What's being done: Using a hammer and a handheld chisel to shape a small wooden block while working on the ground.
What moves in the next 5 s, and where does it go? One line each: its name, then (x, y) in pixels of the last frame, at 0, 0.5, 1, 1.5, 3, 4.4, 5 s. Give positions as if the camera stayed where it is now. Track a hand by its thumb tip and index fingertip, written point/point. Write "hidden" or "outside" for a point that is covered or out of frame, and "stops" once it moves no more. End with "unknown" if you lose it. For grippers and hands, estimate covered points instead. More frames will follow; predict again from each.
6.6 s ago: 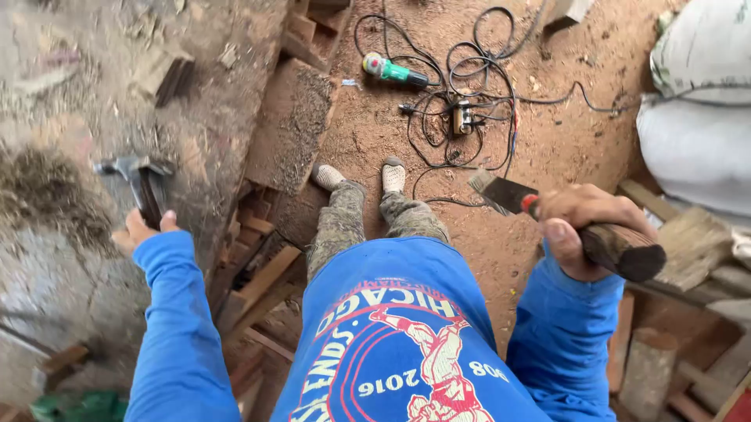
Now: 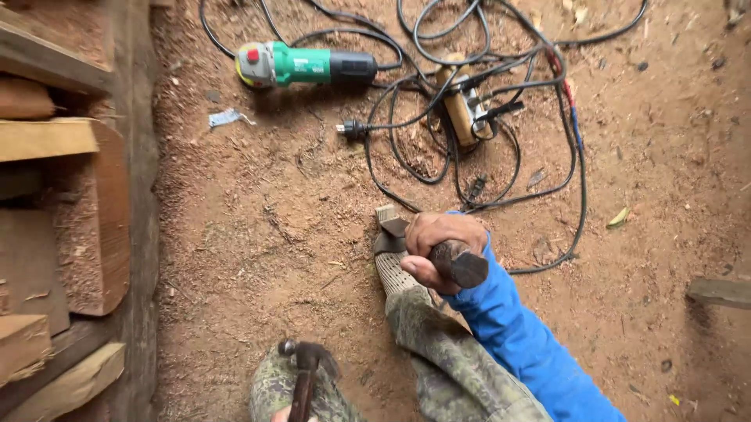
claw hammer with dark handle: hidden outside (428, 319) (462, 336) (554, 407) (456, 359) (408, 337)
wood-handled chisel with red band: (432, 246) (430, 264) (426, 249) (422, 234) (438, 218) (448, 243) (432, 216)
right hand: (402, 256)/(423, 255) (411, 230)/(407, 210) (383, 237)/(403, 233) (394, 234)/(398, 223) (393, 211)/(408, 204) (391, 216)/(409, 219) (393, 222)/(411, 221)

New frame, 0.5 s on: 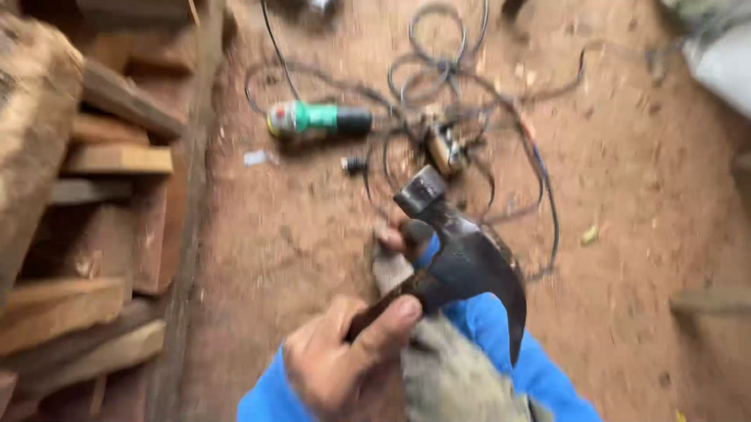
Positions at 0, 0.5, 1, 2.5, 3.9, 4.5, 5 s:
claw hammer with dark handle: (425, 287) (392, 242) (406, 236) (443, 244) (408, 262) (373, 244) (398, 258)
wood-handled chisel with red band: (411, 234) (408, 224) (405, 213) (417, 200) (428, 224) (411, 199) (412, 221)
left hand: (374, 333)/(402, 290) (360, 303)/(388, 256) (374, 304)/(390, 253) (400, 314)/(408, 261) (388, 304)/(385, 250) (383, 286)/(353, 267) (387, 286)/(354, 269)
right hand: (394, 207)/(391, 193) (375, 219)/(391, 214) (383, 214)/(385, 205) (381, 196)/(393, 191) (382, 204)/(397, 206) (382, 206)/(396, 205) (361, 199)/(377, 200)

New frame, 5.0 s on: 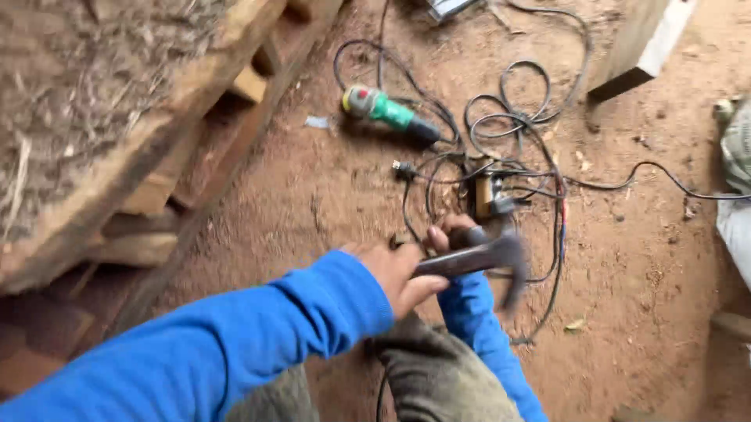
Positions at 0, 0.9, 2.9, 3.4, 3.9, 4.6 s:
claw hammer with dark handle: (455, 263) (525, 235) hidden hidden (313, 288) (538, 264)
wood-handled chisel with red band: (460, 237) (464, 196) (458, 210) (454, 210) (470, 219) (487, 233)
left hand: (438, 283)/(403, 256) (446, 271)/(437, 235) unknown
right hand: (421, 197)/(436, 205) (438, 203)/(452, 210) (450, 212)/(458, 211) (444, 215)/(453, 216) (454, 216)/(465, 223) (455, 221)/(468, 225)

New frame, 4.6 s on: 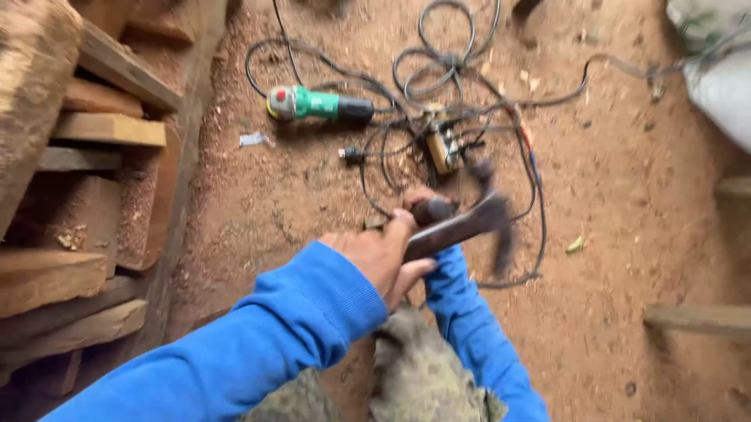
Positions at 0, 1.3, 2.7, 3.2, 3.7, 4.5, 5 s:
claw hammer with dark handle: (446, 234) (509, 183) hidden hidden (288, 367) (329, 255) (374, 219)
wood-handled chisel with red band: (425, 212) (424, 188) (383, 196) (378, 197) (377, 205) (374, 209) (409, 209)
left hand: (426, 276)/(399, 236) (462, 245)/(416, 204) unknown
right hand: (391, 211)/(404, 210) (389, 192)/(403, 191) (372, 198)/(381, 194) (368, 200)/(377, 196) (361, 204)/(371, 204) (363, 213)/(370, 205) (378, 216)/(395, 222)

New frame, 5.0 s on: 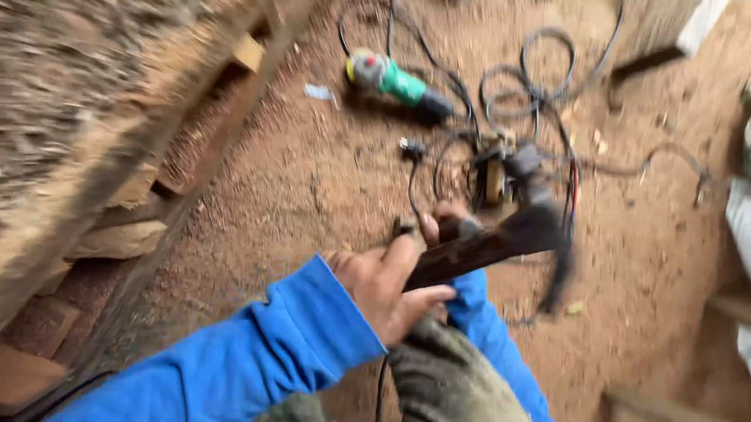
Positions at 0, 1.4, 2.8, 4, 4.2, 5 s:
claw hammer with dark handle: (472, 252) (265, 318) (573, 284) (343, 227) (322, 242) (483, 103)
wood-handled chisel with red band: (455, 229) (480, 201) (465, 216) (478, 198) (455, 207) (449, 211)
left hand: (445, 302)/(402, 267) (257, 354)/(250, 359) (454, 283)/(425, 252) (318, 279)/(308, 288) (305, 296)/(297, 306) (427, 252)/(393, 234)
right hand: (420, 223)/(435, 236) (476, 202)/(483, 209) (434, 218)/(448, 221) (471, 184)/(481, 184) (435, 199)/(447, 206) (420, 217)/(434, 222)

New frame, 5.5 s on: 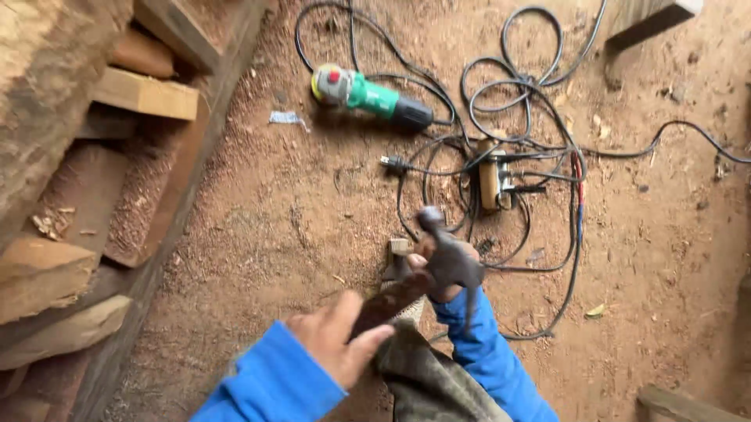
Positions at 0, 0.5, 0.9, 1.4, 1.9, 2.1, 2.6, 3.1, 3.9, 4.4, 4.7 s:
claw hammer with dark handle: (399, 297) (314, 297) (316, 282) stops
wood-handled chisel with red band: (434, 263) (415, 257) (295, 330) (288, 337) (312, 282) (323, 275) (332, 284) (330, 287) (344, 295) (330, 298) (327, 297)
small notched wooden block: (399, 247) (399, 247) (399, 247) (404, 232) (394, 262) (387, 275) (387, 286) (380, 284) (378, 298) (377, 311) (386, 295)
left hand: (388, 326)/(360, 299) (321, 298)/(305, 280) (297, 349)/(297, 335) (306, 362)/(294, 348) (338, 303)/(323, 294) (351, 291)/(339, 284) (367, 305)/(348, 285) (358, 303)/(346, 285) (362, 308)/(342, 291) (351, 308)/(336, 305) (353, 307)/(339, 305)
right hand: (427, 213)/(436, 210) (365, 325)/(382, 310) (392, 268)/(428, 232) (408, 252)/(419, 227) (409, 281)/(397, 254) (402, 294)/(390, 267) (408, 303)/(397, 268) (396, 293)/(391, 279) (395, 300)/(383, 283) (396, 322)/(381, 292) (401, 311)/(392, 278)

